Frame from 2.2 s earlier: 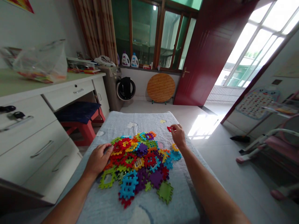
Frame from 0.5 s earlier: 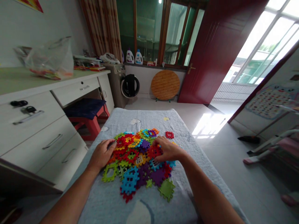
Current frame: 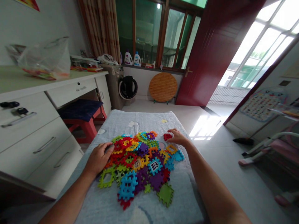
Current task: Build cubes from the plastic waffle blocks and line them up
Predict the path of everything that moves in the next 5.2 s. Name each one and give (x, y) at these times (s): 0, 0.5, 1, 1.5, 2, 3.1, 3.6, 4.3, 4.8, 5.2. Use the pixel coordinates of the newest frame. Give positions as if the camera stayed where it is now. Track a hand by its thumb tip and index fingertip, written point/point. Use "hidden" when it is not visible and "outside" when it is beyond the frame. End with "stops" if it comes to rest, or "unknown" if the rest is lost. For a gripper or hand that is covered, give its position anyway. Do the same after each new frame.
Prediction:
red waffle block: (167, 137) (172, 130) (173, 129) stops
yellow waffle frame block: (172, 149) (172, 149) (172, 149) (172, 149) (172, 148) (153, 145) stops
blue waffle frame block: (178, 156) (178, 156) (178, 156) (178, 156) (178, 156) (168, 154) (168, 140) (171, 141) stops
solid blue waffle block: hidden hidden hidden hidden hidden (177, 159) (177, 159) (177, 155) (181, 151) (181, 149)
right hand: (168, 142)/(167, 133) (170, 134)/(173, 129) (172, 130)/(177, 128) (173, 128)/(179, 127) (172, 151)/(172, 145) (166, 157)/(166, 151) (172, 141)/(171, 142) (176, 164)/(173, 151) (180, 149)/(178, 143) (179, 154)/(180, 146)

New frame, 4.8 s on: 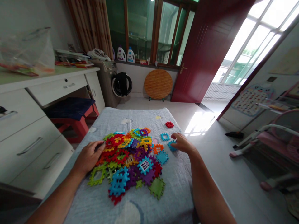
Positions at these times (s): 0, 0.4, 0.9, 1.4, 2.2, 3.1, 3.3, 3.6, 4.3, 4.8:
solid blue waffle block: (172, 146) (173, 143) (164, 135) (164, 130) (161, 127) stops
right hand: (173, 144)/(171, 139) (172, 148)/(173, 141) (168, 141)/(162, 133) (164, 135)/(164, 128) (160, 129)/(166, 127) (164, 132)/(160, 122) (163, 131)/(159, 124) (163, 130)/(160, 123) (171, 129)/(167, 123) (172, 128)/(167, 123)

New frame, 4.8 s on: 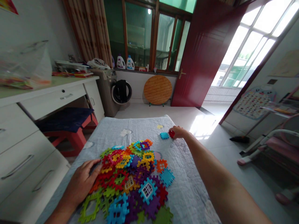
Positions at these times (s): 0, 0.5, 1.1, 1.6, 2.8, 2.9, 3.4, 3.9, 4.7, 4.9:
purple waffle frame block: (144, 146) (144, 146) (144, 146) (144, 146) (144, 146) (144, 146) (144, 146) (144, 146) (146, 148) (150, 147)
right hand: (175, 139)/(169, 133) (174, 138)/(168, 130) (167, 141)/(162, 134) (169, 138)/(166, 136) (174, 139)/(170, 133) (175, 139)/(170, 133) (167, 139)/(161, 132) (162, 140)/(156, 131) (149, 146)/(146, 142) (152, 143)/(151, 140)

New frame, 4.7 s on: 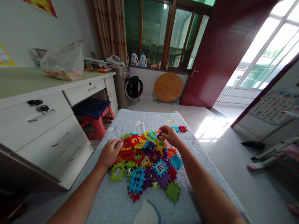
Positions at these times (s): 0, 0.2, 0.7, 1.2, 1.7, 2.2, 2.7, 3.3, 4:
yellow waffle frame block: (161, 144) (161, 144) (161, 144) (158, 145) (158, 157) stops
solid blue waffle block: (176, 162) (176, 162) (176, 162) (176, 162) (176, 162) (176, 162) (176, 162) (176, 161) (172, 150)
purple waffle frame block: (159, 136) (163, 135) (166, 139) stops
blue waffle frame block: (152, 135) (152, 135) (152, 135) (152, 135) (152, 135) (155, 137) (174, 148) (175, 145) (175, 145)
right hand: (161, 135)/(159, 131) (164, 132)/(163, 130) (171, 134)/(168, 132) (157, 149)/(155, 139) (162, 138)/(157, 134) (158, 141)/(152, 133) (176, 153)/(167, 144) (178, 158)/(177, 152) (175, 153)/(173, 149)

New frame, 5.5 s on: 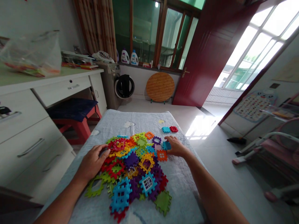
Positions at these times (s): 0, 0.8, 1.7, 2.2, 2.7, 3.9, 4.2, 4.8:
yellow waffle frame block: (147, 163) (147, 163) (147, 163) (147, 163) (147, 163) (147, 157) (149, 148) (150, 145)
solid blue waffle block: (166, 146) (165, 128) stops
orange waffle frame block: (149, 135) (149, 135) (148, 133) (167, 145) hidden (167, 145) stops
right hand: (168, 151)/(164, 139) (169, 133)/(163, 122) (150, 138)/(150, 129) (167, 148)/(165, 142) (159, 146)/(156, 138) (150, 154)/(148, 153) (152, 146)/(151, 143) (155, 146)/(152, 144)

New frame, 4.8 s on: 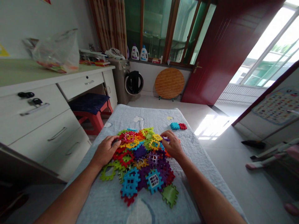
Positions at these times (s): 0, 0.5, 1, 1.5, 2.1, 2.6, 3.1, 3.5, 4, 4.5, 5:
yellow waffle frame block: (158, 139) (157, 140) (156, 145) (160, 136) (164, 128) (166, 123) (166, 126) (163, 126) (161, 125) (165, 126) (164, 126)
right hand: (163, 141)/(160, 139) (158, 140)/(159, 134) (156, 151)/(154, 138) (160, 140)/(159, 128) (165, 129)/(163, 118) (167, 128)/(163, 119) (170, 120)/(167, 113) (167, 131)/(163, 124) (160, 129)/(160, 120) (167, 130)/(161, 122) (165, 130)/(160, 121)

